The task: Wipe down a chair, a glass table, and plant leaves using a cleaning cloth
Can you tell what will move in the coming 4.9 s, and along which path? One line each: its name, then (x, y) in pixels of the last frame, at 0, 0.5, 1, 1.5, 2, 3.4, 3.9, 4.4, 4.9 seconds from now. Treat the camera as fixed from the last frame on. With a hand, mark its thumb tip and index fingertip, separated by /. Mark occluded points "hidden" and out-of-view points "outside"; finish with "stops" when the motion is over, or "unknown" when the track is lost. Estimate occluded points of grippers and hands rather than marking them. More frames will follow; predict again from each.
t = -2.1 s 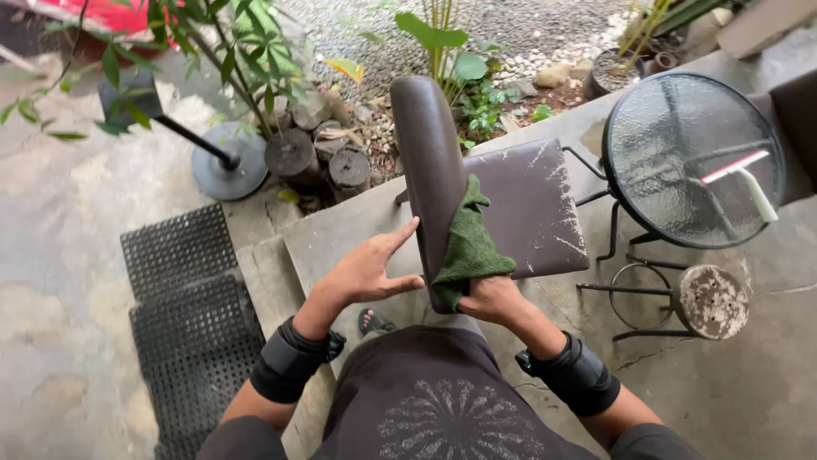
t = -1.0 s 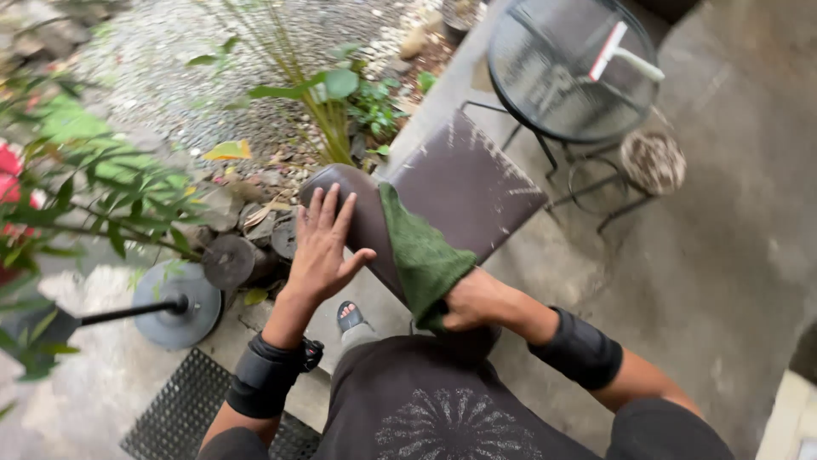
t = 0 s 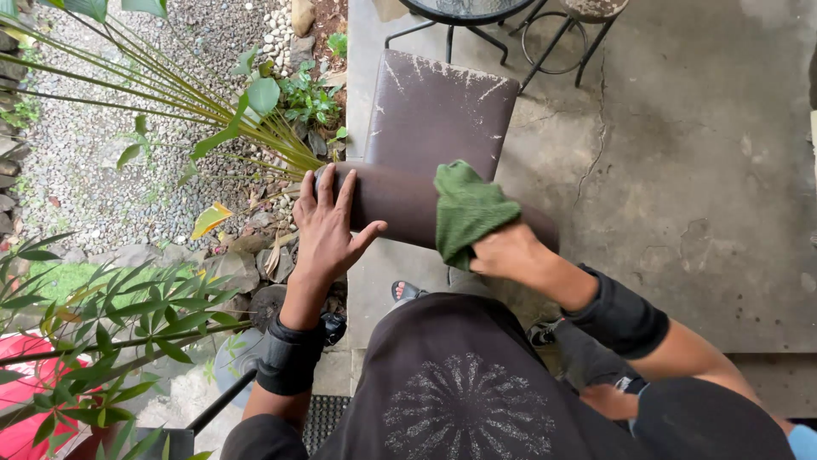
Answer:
green cleaning cloth: (468, 212) (534, 230) (541, 242) (545, 256) (524, 236) (543, 246) (582, 249) (611, 245) (647, 230)
left hand: (385, 225)/(349, 172) (384, 225)/(348, 174) (382, 227)/(342, 174) (379, 229)/(335, 174) (386, 242)/(330, 177) (410, 250)/(358, 190) (497, 274)/(468, 207) (538, 280)/(515, 211) (578, 273)/(559, 210)
right hand: (457, 251)/(447, 213) (513, 265)/(517, 228) (514, 267)/(529, 247) (532, 275)/(539, 261) (493, 266)/(503, 226) (541, 275)/(543, 256) (564, 268)/(566, 246) (586, 271)/(596, 251) (630, 253)/(634, 237)

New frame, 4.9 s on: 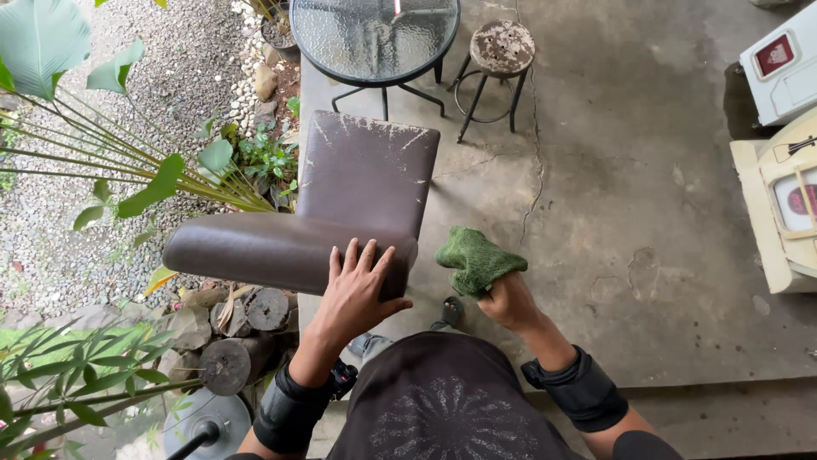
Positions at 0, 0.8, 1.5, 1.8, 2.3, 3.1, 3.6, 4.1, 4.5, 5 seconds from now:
green cleaning cloth: (476, 261) (501, 250) (545, 233) (545, 239) (532, 256) (677, 219) (734, 157) (783, 5) outside outside
left hand: (409, 306)/(387, 247) (452, 293)/(435, 237) (522, 276)/(518, 213) (520, 285)/(517, 217) (510, 292)/(512, 218) (659, 249)/(671, 177) (699, 179)/(731, 114) (731, 43)/outside outside outside
right hand: (466, 284)/(463, 268) (492, 276)/(490, 255) (531, 255)/(524, 230) (524, 260)/(520, 233) (507, 282)/(509, 251) (651, 247)/(649, 222) (706, 176)/(715, 150) (750, 23)/outside outside outside

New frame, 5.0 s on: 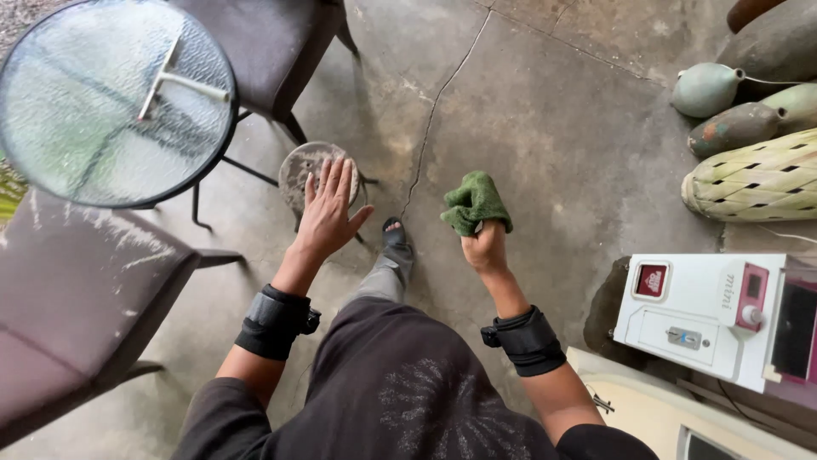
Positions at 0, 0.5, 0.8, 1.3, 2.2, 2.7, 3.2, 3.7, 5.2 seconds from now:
green cleaning cloth: (476, 204) (575, 1) outside outside outside outside outside outside outside
left hand: (371, 210)/(347, 161) (484, 6)/outside outside outside outside outside outside outside outside
right hand: (459, 212)/(457, 203) (551, 11)/(553, 1) outside outside outside outside outside outside outside

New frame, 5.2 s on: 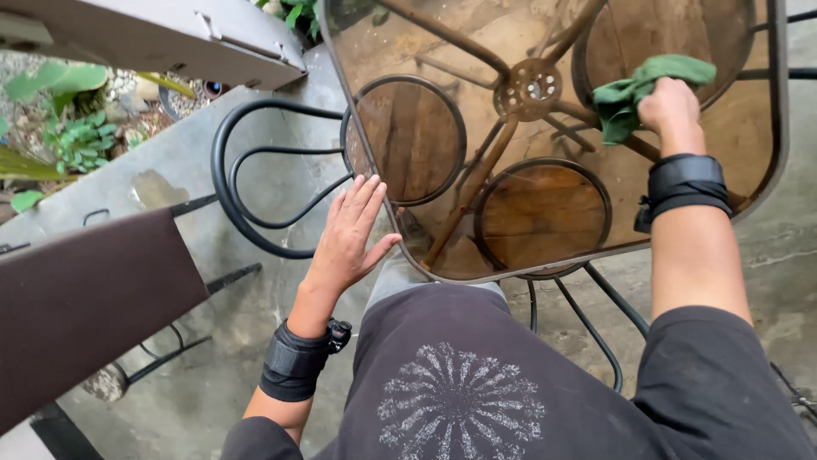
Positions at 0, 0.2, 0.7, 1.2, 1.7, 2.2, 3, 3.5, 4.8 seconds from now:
green cleaning cloth: (645, 89) (565, 45) (393, 130) (387, 131) (375, 45) (429, 113) (648, 159) (509, 192) (631, 150)
left hand: (398, 238)/(381, 185) (371, 253)/(347, 205) (322, 271)/(283, 232) (311, 262)/(270, 226) (290, 245)/(248, 211) (318, 223)/(283, 180) (368, 216)/(357, 166) (368, 225)/(368, 190) (393, 239)/(395, 212)
right hand: (651, 95)/(653, 87) (547, 77)/(554, 72) (393, 156)/(398, 154) (392, 153)/(396, 149) (377, 60)/(377, 52) (434, 127)/(438, 124) (646, 174)/(662, 177) (504, 210)/(520, 195) (609, 151)/(629, 150)

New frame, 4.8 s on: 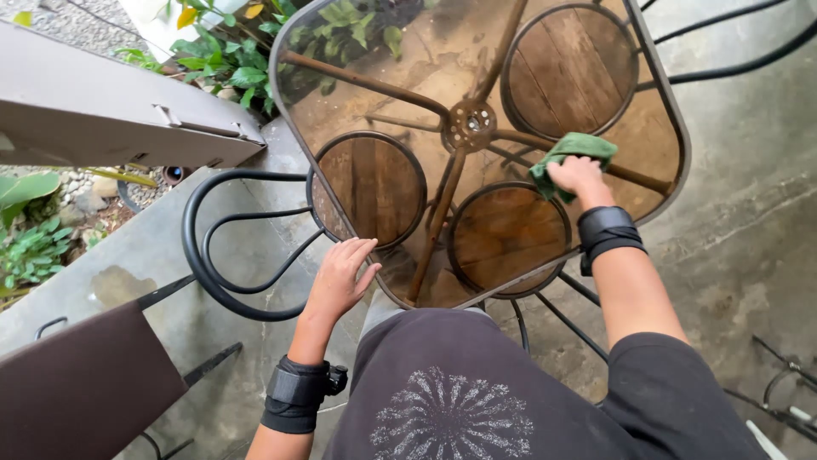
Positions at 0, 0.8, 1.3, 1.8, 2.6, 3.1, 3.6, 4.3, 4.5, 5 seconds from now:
green cleaning cloth: (571, 157) (455, 252) (488, 330) outside outside outside outside outside outside outside
left hand: (377, 266)/(374, 240) (386, 286)/(392, 258) (412, 328)/(432, 311) (500, 450)/(526, 445) outside outside outside outside outside outside
right hand: (552, 161)/(569, 157) (457, 268)/(456, 258) (476, 336)/(495, 325) (510, 458)/outside outside outside outside outside outside outside

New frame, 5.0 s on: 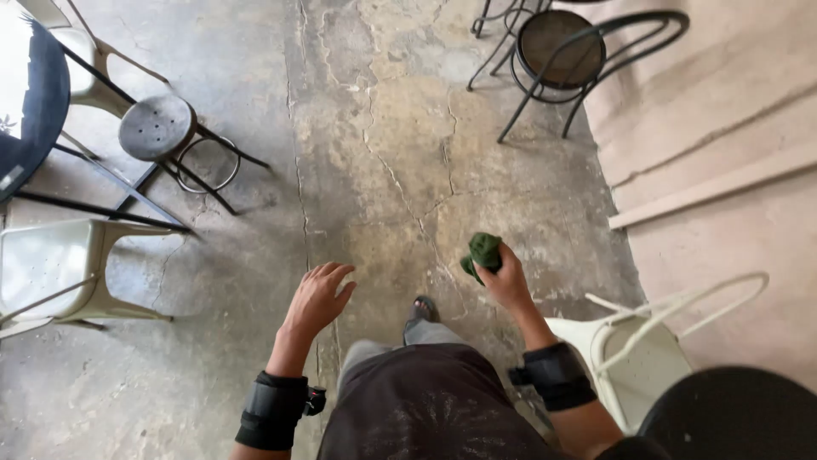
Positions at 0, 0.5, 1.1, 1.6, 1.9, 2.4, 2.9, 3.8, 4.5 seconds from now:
green cleaning cloth: (483, 253) (392, 73) outside outside outside outside outside outside outside
left hand: (353, 284)/(351, 268) (285, 109)/(283, 98) outside outside outside outside outside outside outside
right hand: (474, 257)/(480, 239) (387, 82)/(387, 60) outside outside outside outside outside outside outside

